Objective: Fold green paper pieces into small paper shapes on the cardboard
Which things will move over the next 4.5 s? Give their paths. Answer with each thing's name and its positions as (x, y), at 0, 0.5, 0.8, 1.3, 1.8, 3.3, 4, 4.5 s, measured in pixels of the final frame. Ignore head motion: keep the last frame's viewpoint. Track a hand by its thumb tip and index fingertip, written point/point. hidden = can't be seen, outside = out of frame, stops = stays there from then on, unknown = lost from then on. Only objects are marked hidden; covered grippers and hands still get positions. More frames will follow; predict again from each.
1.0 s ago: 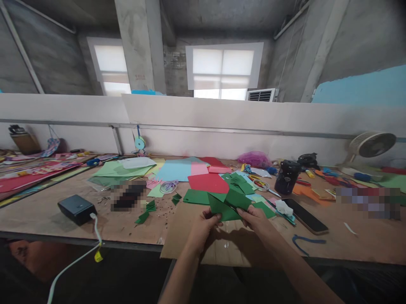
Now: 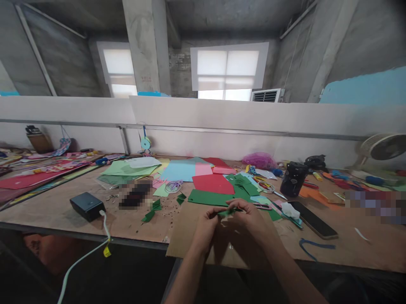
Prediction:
green folded paper: (227, 212) (233, 222) (228, 208) (230, 212) (224, 206) (230, 206) (235, 204) (233, 205)
left hand: (226, 216)/(226, 212) (224, 210)/(225, 215) (223, 210)/(220, 212) (228, 214)/(228, 215) (223, 209)/(221, 214) (229, 216)/(230, 219) stops
right hand: (233, 213)/(229, 210) (238, 215)/(233, 215) (239, 204)/(234, 199) (234, 211)/(235, 214) (234, 220)/(229, 209) (233, 211)/(235, 204) (237, 206)/(241, 210) (235, 209)/(240, 209)

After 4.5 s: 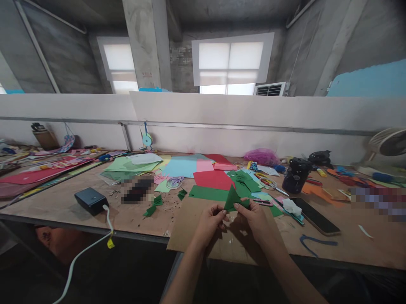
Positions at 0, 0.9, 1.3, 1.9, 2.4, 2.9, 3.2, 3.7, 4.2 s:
green folded paper: (233, 201) (227, 201) (227, 200) (228, 202) (229, 202) (231, 203) (234, 206) (235, 211) (237, 209)
right hand: (235, 205)/(240, 205) (230, 208)/(228, 205) (232, 206)/(232, 208) (234, 205)/(233, 207) (233, 206)/(232, 205) (235, 207)/(238, 206) (235, 210)/(233, 206) (239, 209)/(238, 204) (241, 208)/(240, 206)

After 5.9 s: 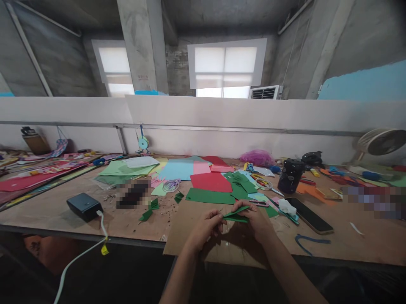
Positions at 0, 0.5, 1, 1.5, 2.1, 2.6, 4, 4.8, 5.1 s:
green folded paper: (235, 215) (235, 216) (230, 210) (232, 210) (233, 210) (233, 210) (235, 208) stops
right hand: (237, 214)/(236, 212) (234, 215)/(232, 209) (232, 207)/(233, 210) stops

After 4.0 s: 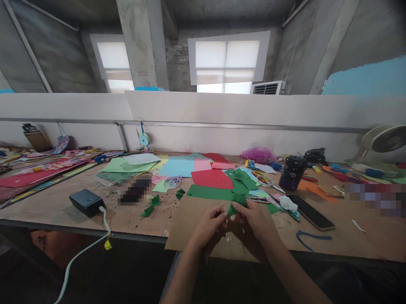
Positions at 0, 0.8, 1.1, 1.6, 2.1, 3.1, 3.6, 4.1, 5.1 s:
green folded paper: (236, 204) (238, 203) (237, 204) (236, 203) (234, 204) (229, 202) (231, 204) (228, 206) (228, 209)
left hand: (230, 212)/(228, 221) (230, 215)/(229, 219) (231, 214)/(230, 220) (231, 213)/(231, 221) (232, 213)/(229, 220) (228, 211)/(225, 217) (229, 212)/(225, 219) (231, 212)/(229, 216) (228, 209)/(229, 211)
right hand: (234, 203)/(237, 211) (235, 202)/(239, 210) (234, 202)/(238, 210) (231, 204)/(233, 209) (231, 205)/(233, 211) (237, 198)/(236, 199) (229, 210)/(227, 210) (230, 205)/(233, 211) (258, 193)/(256, 195)

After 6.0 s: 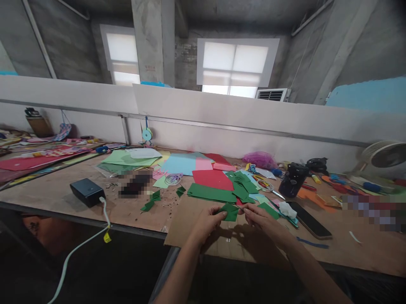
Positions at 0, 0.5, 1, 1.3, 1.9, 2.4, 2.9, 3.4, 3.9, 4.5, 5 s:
green folded paper: (231, 212) (231, 213) (231, 214) (231, 215) (231, 216) (228, 218) stops
right hand: (245, 209)/(240, 215) (243, 210)/(240, 218) (243, 210)/(241, 218) (243, 211)/(241, 219) (235, 213)/(236, 214) (240, 211)/(236, 216) (239, 216)/(237, 222) (238, 216)/(240, 225) (237, 215)/(239, 224) (236, 217)/(233, 222) (236, 216)/(232, 220)

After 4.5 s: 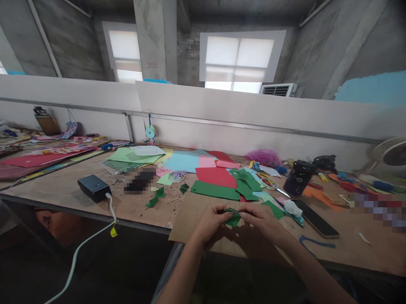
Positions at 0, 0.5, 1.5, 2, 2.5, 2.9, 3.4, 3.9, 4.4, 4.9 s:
green folded paper: (233, 218) (233, 218) (233, 217) (233, 218) (232, 214) (229, 204) (234, 199) (232, 201) (225, 211) (225, 208)
thin red and black pen: (246, 212) (246, 212) (245, 212) (245, 212) (244, 200) (244, 203) (243, 210) (243, 208) (241, 214) (241, 215)
left hand: (236, 213)/(236, 216) (236, 213)/(235, 216) (237, 214)/(234, 217) (237, 214)/(236, 217) (234, 210)/(233, 212) (231, 209)/(229, 206) (229, 204)/(227, 208) (222, 196)/(227, 208) (227, 203)/(227, 205) (233, 210)/(230, 208)
right hand: (240, 214)/(237, 219) (240, 213)/(236, 217) (239, 213)/(237, 220) (239, 212)/(238, 220) (242, 204)/(238, 208) (241, 203)/(236, 202) (238, 198)/(239, 198) (240, 206)/(235, 203) (236, 216)/(229, 211) (234, 214)/(232, 216)

